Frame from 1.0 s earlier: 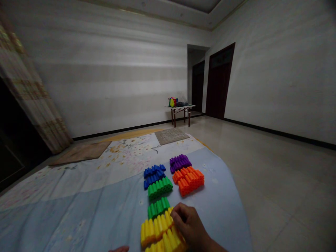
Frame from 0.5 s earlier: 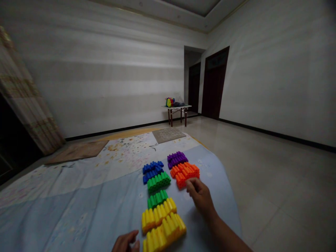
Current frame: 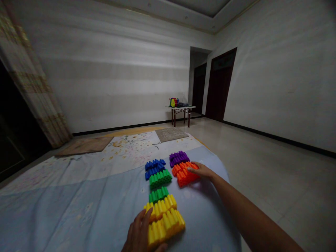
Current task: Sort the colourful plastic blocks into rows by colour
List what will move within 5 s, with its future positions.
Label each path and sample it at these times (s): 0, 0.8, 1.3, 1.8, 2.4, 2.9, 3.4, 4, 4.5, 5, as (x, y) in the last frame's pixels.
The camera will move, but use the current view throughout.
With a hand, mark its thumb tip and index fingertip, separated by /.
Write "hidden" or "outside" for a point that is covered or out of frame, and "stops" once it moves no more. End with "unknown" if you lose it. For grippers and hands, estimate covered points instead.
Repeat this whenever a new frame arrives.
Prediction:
yellow plastic blocks: (164, 220) (157, 217) (107, 217) (42, 242) (51, 239) (51, 239) (55, 231) (40, 246) stops
orange plastic blocks: (185, 174) (173, 198) (130, 198) (72, 229) (75, 228) (75, 228) (70, 224) (49, 234) stops
green plastic blocks: (160, 185) (155, 185) (149, 185) (149, 185) (149, 185) (149, 185) (149, 185) (149, 185) (149, 185) (130, 207)
purple plastic blocks: (179, 158) (179, 158) (179, 158) (179, 158) (179, 158) (179, 158) (179, 158) (176, 158) (164, 160) (128, 179)
blue plastic blocks: (155, 168) (155, 168) (155, 168) (155, 168) (155, 168) (155, 168) (155, 168) (155, 168) (149, 169) (124, 181)
left hand: (156, 242)/(151, 211) (155, 228)/(152, 204) (120, 206)/(118, 201) (59, 212)/(59, 216) (135, 233)/(135, 208) (125, 243)/(130, 219) outside/(53, 241) (143, 219)/(146, 212) (142, 220)/(146, 215) (148, 230)/(153, 226)
right hand: (189, 169)/(189, 164) (170, 226)/(167, 184) (119, 204)/(128, 192) (68, 222)/(86, 192) outside/(165, 227) (140, 246)/(133, 207) outside/(63, 219) (175, 152)/(181, 149) (163, 164)/(166, 161) (127, 192)/(132, 177)

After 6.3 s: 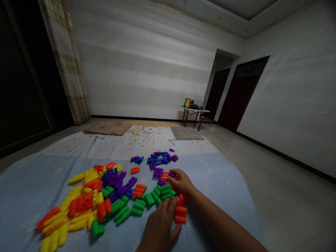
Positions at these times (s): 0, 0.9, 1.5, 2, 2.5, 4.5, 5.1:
green plastic blocks: (139, 205) (125, 204) (101, 224) stops
purple plastic blocks: (120, 183) (120, 183) (120, 183) (110, 175) (95, 180) stops
blue plastic blocks: (156, 160) (156, 160) (154, 160) (115, 172) (122, 173) (122, 173) (130, 179)
left hand: (177, 226)/(177, 199) (119, 190)/(107, 180) unknown
right hand: (168, 178)/(169, 172) (144, 157)/(142, 157) (159, 151)/(162, 151) (114, 170)/(119, 163) (145, 167)/(145, 163) (103, 189)/(106, 176) (127, 177)/(128, 169)

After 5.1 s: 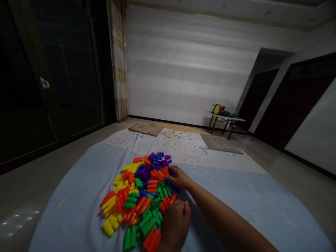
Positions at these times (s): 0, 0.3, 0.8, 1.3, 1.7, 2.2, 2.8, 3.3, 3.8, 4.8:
blue plastic blocks: (168, 178) (172, 189) stops
left hand: (185, 203)/(188, 213) (190, 208)/(191, 220) (190, 212)/(191, 221) (196, 219)/(199, 219) (194, 219)/(196, 219) (193, 219)/(194, 221) (197, 221)/(199, 217) (195, 219)/(195, 216) (177, 198)/(172, 184) (177, 201)/(180, 186)
right hand: (167, 176)/(167, 168) (173, 163)/(173, 159) (171, 168)/(172, 163) (162, 180)/(160, 172) (168, 173)/(166, 172) (173, 179)/(169, 177) (167, 180)/(164, 175) (169, 181)/(166, 180) (188, 184)/(181, 181) (188, 220)/(181, 202)

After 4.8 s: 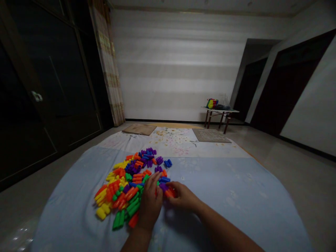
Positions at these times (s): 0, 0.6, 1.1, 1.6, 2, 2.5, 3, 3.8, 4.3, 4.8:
left hand: (158, 187)/(161, 174) (149, 177)/(146, 171) (140, 162)/(134, 157) (128, 183)/(125, 176) (180, 207)/(182, 198) (176, 207)/(177, 196) (175, 209)/(177, 198) stops
right hand: (168, 201)/(164, 188) (186, 173)/(179, 176) (157, 170)/(159, 159) (195, 189)/(193, 190) (195, 196)/(191, 197) (195, 195)/(192, 198) (195, 195)/(191, 197) (193, 200)/(190, 201) stops

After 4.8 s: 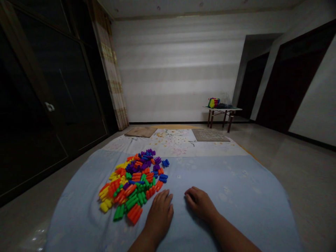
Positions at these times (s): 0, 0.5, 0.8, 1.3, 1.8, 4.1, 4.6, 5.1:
yellow plastic blocks: (112, 185) (112, 185) (112, 185) (112, 185) (112, 185) (121, 187) (144, 179) (155, 181)
orange plastic blocks: (117, 189) (117, 189) (117, 189) (117, 189) (117, 189) (123, 192) (143, 193) (156, 195)
green plastic blocks: (134, 198) (134, 198) (134, 198) (134, 198) (134, 198) (137, 208) (144, 209) (150, 210)
purple plastic blocks: (143, 164) (143, 164) (143, 164) (143, 164) (143, 164) (147, 165) (157, 165) (160, 166)
blue plastic blocks: (162, 178) (162, 178) (162, 178) (162, 178) (162, 178) (162, 178) (170, 179) (167, 182)
left hand: (170, 206)/(173, 196) (170, 210)/(173, 199) (170, 212)/(174, 201) (169, 213)/(175, 203) (171, 214)/(176, 206) (128, 165)/(130, 166) (148, 163)/(149, 165) (157, 160)/(159, 160)
right hand: (189, 196)/(185, 197) (190, 201)/(187, 201) (191, 202)/(188, 204) (181, 194)/(179, 198) (179, 199)/(178, 203) (177, 206)/(172, 208) (177, 206)/(173, 207) (178, 201)/(174, 206)

